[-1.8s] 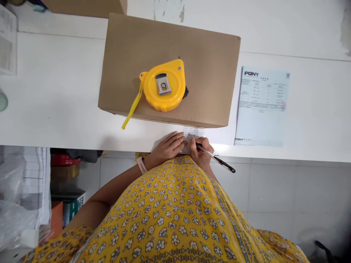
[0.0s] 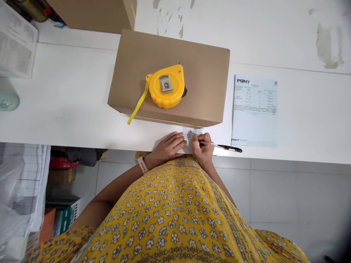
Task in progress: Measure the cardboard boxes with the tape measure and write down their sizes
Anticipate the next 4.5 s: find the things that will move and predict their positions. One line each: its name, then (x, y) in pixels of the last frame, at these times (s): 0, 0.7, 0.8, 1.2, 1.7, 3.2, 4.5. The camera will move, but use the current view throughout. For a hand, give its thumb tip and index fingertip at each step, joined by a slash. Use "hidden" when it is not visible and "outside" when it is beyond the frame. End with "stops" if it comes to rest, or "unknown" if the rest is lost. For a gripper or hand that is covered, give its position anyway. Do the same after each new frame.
black and clear pen: (218, 145) (216, 146) (216, 146) (216, 145) (216, 146) (216, 146) (208, 133)
left hand: (186, 157)/(187, 142) (186, 157)/(187, 142) (186, 157)/(186, 142) (187, 156)/(186, 142) (186, 156)/(187, 142) (186, 157)/(187, 142) (179, 143)/(185, 139)
right hand: (194, 137)/(198, 143) (193, 136)/(197, 143) (193, 136)/(197, 143) (193, 137)/(197, 143) (193, 137)/(197, 143) (194, 137)/(197, 143) (222, 129)/(216, 115)

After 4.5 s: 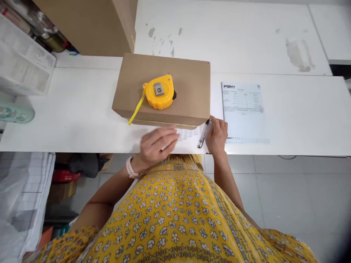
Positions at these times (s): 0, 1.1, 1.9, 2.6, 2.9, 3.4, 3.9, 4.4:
yellow tape measure: (160, 92) (108, 95) (101, 74) (116, 100) (167, 140) (171, 141) (130, 139) (104, 114)
black and clear pen: (204, 134) (223, 141) stops
left hand: (175, 140)/(179, 134) (105, 99)/(101, 70) (91, 58)/(101, 65) (113, 108)/(124, 86) (172, 148)/(176, 132) (175, 142)/(180, 134) (125, 147)/(126, 119) (97, 117)/(97, 98)
right hand: (216, 129)/(209, 117) (254, 107)/(239, 121) (209, 78)/(206, 98) (223, 51)/(217, 72) (187, 44)/(193, 60) (184, 54)/(191, 65) (239, 46)/(225, 60) (207, 89)/(209, 74)

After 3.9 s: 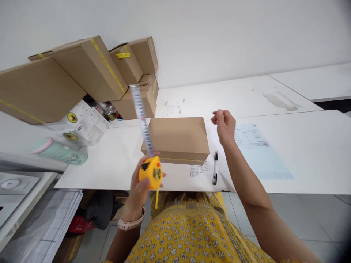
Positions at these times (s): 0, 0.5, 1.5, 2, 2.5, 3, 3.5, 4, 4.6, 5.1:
yellow tape measure: (151, 172) (135, 155) (184, 186) (184, 186) (166, 184) (186, 198) (176, 158) (169, 143) (178, 121) (178, 121)
black and clear pen: (215, 168) (215, 168) (215, 168) (215, 168) (215, 168) (215, 168) (215, 168) (215, 168) (214, 158) (218, 163)
cardboard box with yellow tape: (176, 140) (177, 141) (179, 132) (179, 132) (178, 147) (178, 148) (178, 148) (176, 142) (184, 123) (184, 123)
left hand: (151, 174)/(152, 156) (136, 155)/(136, 144) (187, 190)/(189, 174) (186, 195)/(189, 173) (168, 196)/(171, 168) (188, 217)/(197, 179) (181, 172)/(179, 152) (177, 165)/(174, 142) (191, 155)/(194, 143) (198, 191)/(195, 167)
right hand: (217, 111)/(212, 117) (202, 135)/(203, 125) (204, 115)/(192, 112) (204, 115)/(193, 111) (204, 163)/(196, 156) (272, 148)/(263, 141) (225, 161)/(219, 153) (208, 165)/(206, 158) (213, 168)/(213, 159) (227, 175)/(223, 166)

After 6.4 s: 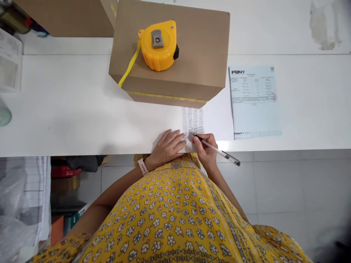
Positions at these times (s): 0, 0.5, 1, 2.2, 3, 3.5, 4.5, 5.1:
right hand: (195, 138)/(198, 138) (194, 140)/(199, 145) (193, 140)/(196, 145) (194, 140)/(197, 145) (194, 140)/(197, 145) stops

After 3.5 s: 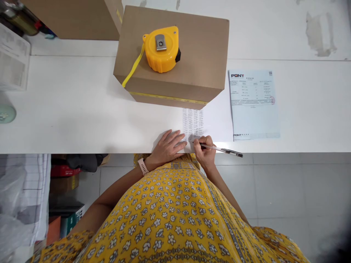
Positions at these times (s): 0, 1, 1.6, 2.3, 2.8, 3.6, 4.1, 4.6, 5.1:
yellow tape measure: (162, 49) (162, 49) (162, 49) (162, 49) (162, 49) (162, 49) (162, 49) (163, 46) (177, 148)
black and clear pen: (219, 149) (219, 145) (218, 146) (219, 147) (219, 147) (232, 149) (218, 129) stops
left hand: (187, 155)/(186, 143) (187, 155)/(186, 143) (187, 155)/(185, 143) (187, 155)/(186, 143) (187, 155)/(186, 144) (186, 154)/(185, 143) (161, 109)/(156, 96) (180, 64)/(161, 29) (184, 157)/(184, 141)
right hand: (195, 140)/(198, 145) (196, 139)/(200, 144) (195, 139)/(200, 145) (195, 139)/(200, 145) (196, 139)/(201, 145) (214, 130)/(215, 130) (230, 123)/(223, 110) (229, 120)/(222, 115) (197, 152)/(191, 145)

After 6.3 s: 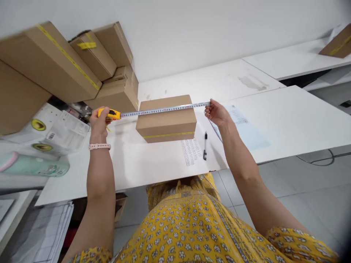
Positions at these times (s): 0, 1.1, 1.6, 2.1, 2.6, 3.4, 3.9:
yellow tape measure: (109, 114) (141, 105) (130, 111) (123, 113) (122, 116) (149, 151) (171, 143)
left hand: (110, 108)/(106, 109) (141, 99)/(139, 100) (131, 103)/(129, 108) (124, 106)/(123, 110) (123, 107)/(124, 114) (153, 149)/(155, 144) (167, 130)/(174, 137)
right hand: (208, 97)/(210, 105) (163, 96)/(162, 102) (190, 93)/(197, 101) (183, 103)/(188, 106) (183, 104)/(190, 111) (180, 89)/(186, 96) (161, 94)/(165, 99)

